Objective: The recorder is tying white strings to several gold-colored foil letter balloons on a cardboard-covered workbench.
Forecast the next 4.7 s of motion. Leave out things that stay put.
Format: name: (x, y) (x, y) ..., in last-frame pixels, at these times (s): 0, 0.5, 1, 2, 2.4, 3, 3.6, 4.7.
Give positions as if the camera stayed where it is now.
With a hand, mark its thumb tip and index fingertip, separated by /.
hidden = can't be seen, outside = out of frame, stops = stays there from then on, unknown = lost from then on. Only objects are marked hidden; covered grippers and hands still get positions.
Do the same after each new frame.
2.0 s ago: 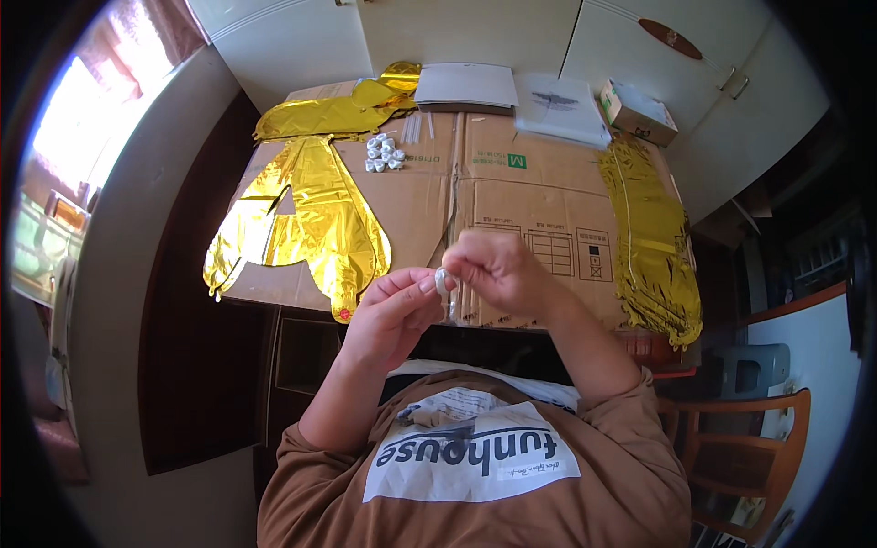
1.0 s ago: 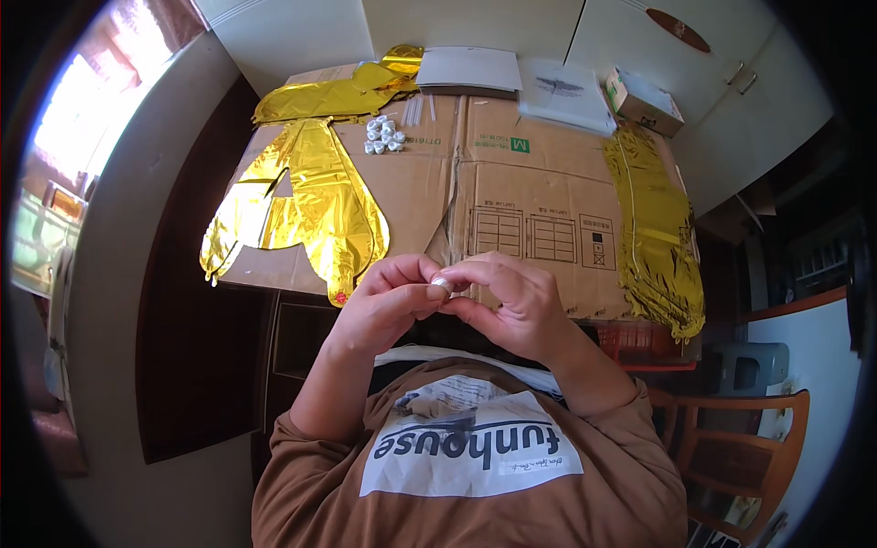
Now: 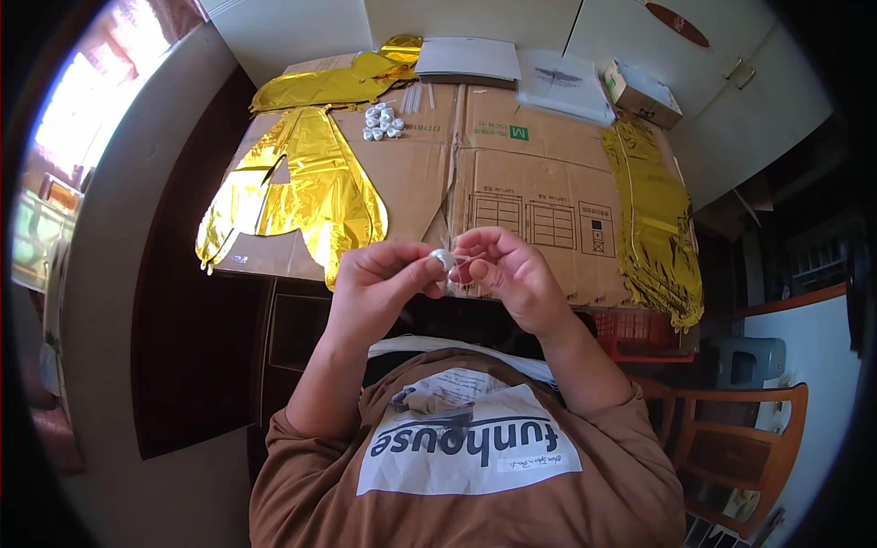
white ribbon string: (441, 260) (441, 249) (428, 244) (452, 267) (441, 246) (428, 233) (413, 131) (404, 130)
left hand: (436, 263)/(441, 256) (436, 255)/(432, 250) (425, 249)/(428, 247) (444, 265)/(451, 263) (439, 248)/(439, 245) (426, 240)/(423, 231) (394, 288)/(401, 275) (398, 325)/(400, 322)
right hand: (470, 268)/(459, 247) (449, 297)/(461, 292) (440, 272)/(445, 276) (461, 253)/(453, 236) (462, 269)/(462, 259) (436, 228)/(435, 227) (419, 122)/(421, 123) (413, 333)/(413, 329)

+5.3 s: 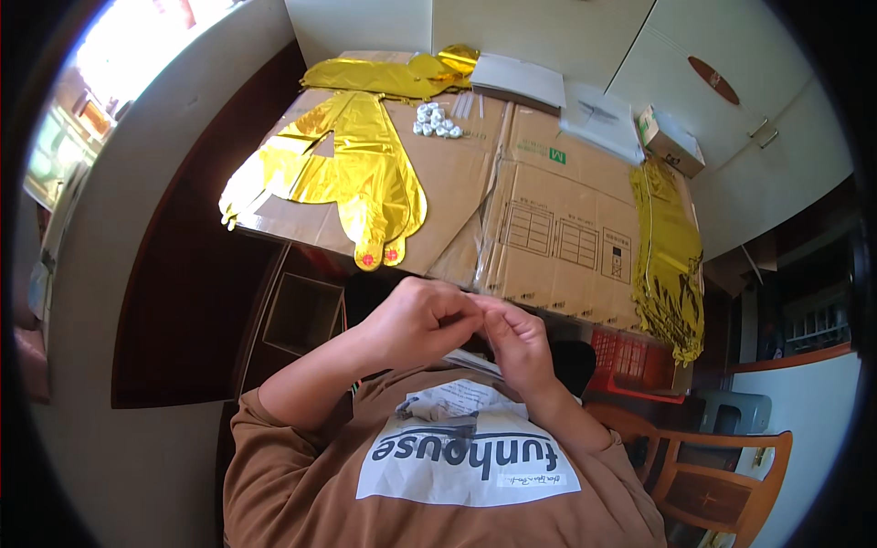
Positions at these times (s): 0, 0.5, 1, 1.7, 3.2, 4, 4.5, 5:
white ribbon string: (481, 312) (487, 311) (447, 261) (446, 263) (502, 259) (454, 209) (485, 269) (502, 255)
left hand: (472, 324)/(473, 320) (457, 323)/(465, 332) (418, 253)/(433, 251) (445, 274)/(452, 270) (476, 263)/(486, 263) (447, 231)/(464, 233) (466, 252)/(478, 251) (475, 253)/(484, 251)
right hand: (488, 312)/(472, 308) (494, 302)/(500, 305) (461, 304)/(474, 305) (475, 275)/(484, 274) (496, 245)/(503, 250) (479, 288)/(484, 286) (491, 241)/(495, 249) (502, 248)/(505, 250)

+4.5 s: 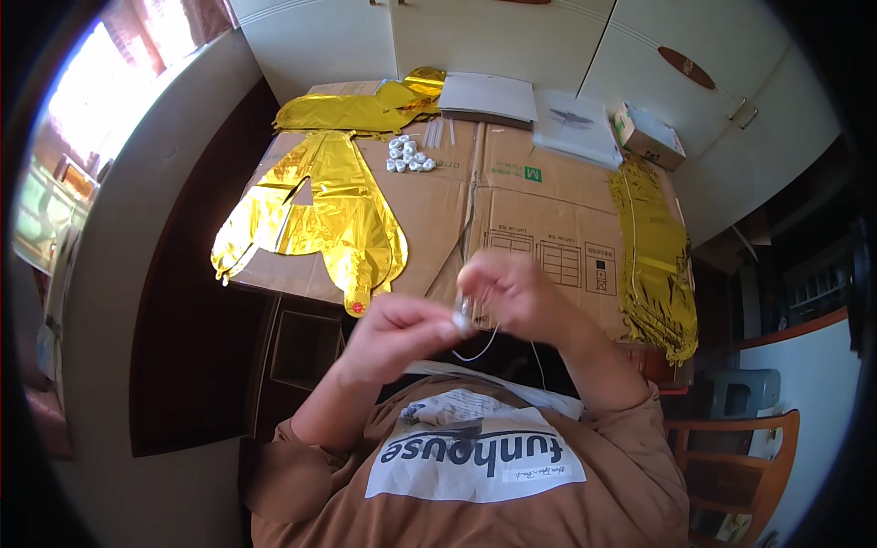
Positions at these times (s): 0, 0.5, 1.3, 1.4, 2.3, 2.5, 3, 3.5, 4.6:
white ribbon string: (462, 321) (477, 305) (453, 262) (485, 301) (480, 295) (453, 260) (458, 267) (465, 290) (465, 322)
left hand: (442, 308)/(454, 304) (452, 305)/(461, 300) (448, 281)/(461, 276) (463, 297)/(473, 291) (466, 297)/(473, 297) (451, 274)/(462, 271) (449, 274)/(462, 275) (451, 293)/(461, 289) (467, 329)/(467, 318)
right hand: (465, 295)/(471, 299) (476, 301)/(479, 302) (476, 297)/(477, 300) (483, 281)/(486, 284) (478, 275)/(486, 278) (463, 307)/(471, 304) (467, 286)/(479, 280) (476, 292)/(474, 290) (476, 325)/(482, 310)

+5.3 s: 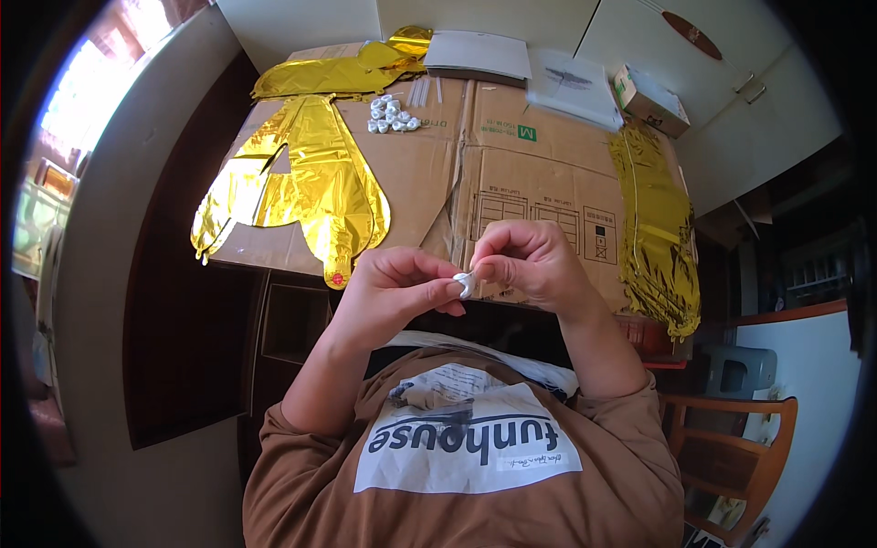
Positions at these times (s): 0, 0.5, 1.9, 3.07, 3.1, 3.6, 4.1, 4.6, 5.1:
white ribbon string: (463, 284) (440, 249) (439, 238) (395, 136) stops
left hand: (452, 283)/(457, 276) (428, 248)/(430, 238) (432, 241)/(432, 232) (369, 260)/(369, 247) (370, 261)/(370, 248) (373, 330)/(375, 325) (411, 345)/(411, 336) (430, 349)/(432, 343) (431, 335)/(434, 332)
right hand: (478, 264)/(473, 262) (449, 262)/(455, 253) (449, 238)/(443, 231) (398, 131)/(402, 131) (398, 130)/(403, 129) (459, 336)/(460, 332) (446, 350)/(450, 344) stops

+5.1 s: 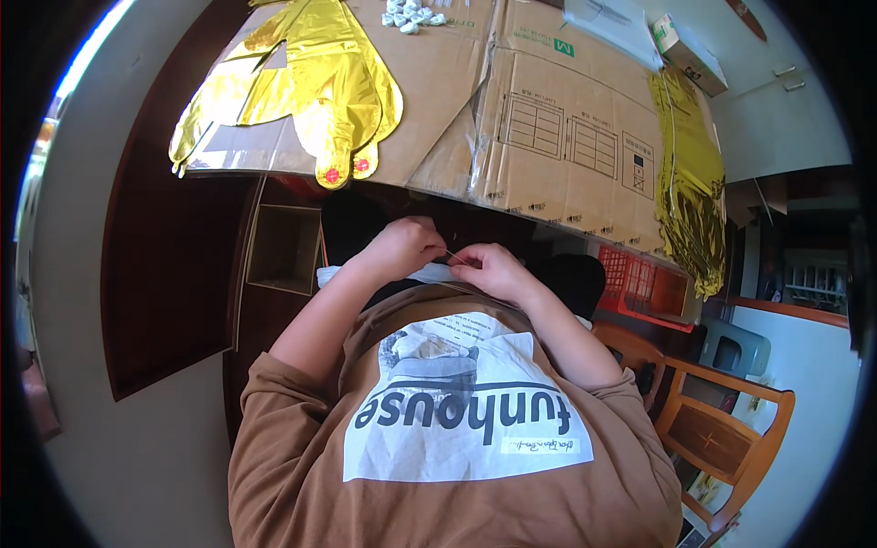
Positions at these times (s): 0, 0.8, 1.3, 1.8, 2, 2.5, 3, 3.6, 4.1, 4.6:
white ribbon string: (451, 255) (474, 192) (437, 131) (338, 65) (451, 229) (503, 160) (397, 67) (392, 87) (486, 183) (471, 95)
left hand: (440, 255)/(443, 251) (421, 194)/(438, 194) (402, 120)/(418, 101) (378, 121)/(392, 110) (435, 209)/(453, 207) (459, 162)/(472, 159) (389, 95)/(396, 83) (417, 123)/(438, 111) (456, 163)/(481, 156) (456, 123)/(466, 112)
right hand: (455, 272)/(455, 267) (493, 220)/(488, 198) (489, 216)/(489, 212) (469, 189)/(472, 189) (491, 159)/(494, 162) (488, 126)/(489, 135) (467, 131)/(462, 133) (472, 159)/(480, 168) (513, 132)/(521, 143) (516, 130)/(518, 152)

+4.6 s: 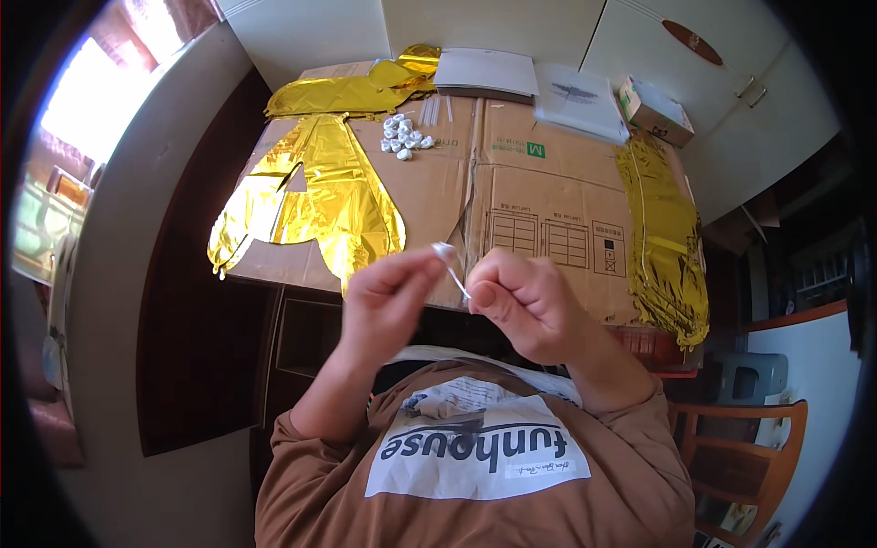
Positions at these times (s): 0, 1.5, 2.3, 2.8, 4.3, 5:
white ribbon string: (444, 253) (442, 270) (481, 290) (472, 277) (475, 311) (476, 309)
left hand: (437, 271)/(444, 258) (444, 281)/(462, 277) (459, 281)/(479, 279) (464, 283)/(475, 281) (466, 313)/(474, 307) (469, 309)/(466, 303)
right hand: (470, 286)/(477, 294) (466, 279)/(466, 279) (471, 253)/(480, 256) (474, 262)/(482, 256) (501, 293)/(494, 290) (467, 265)/(471, 264)

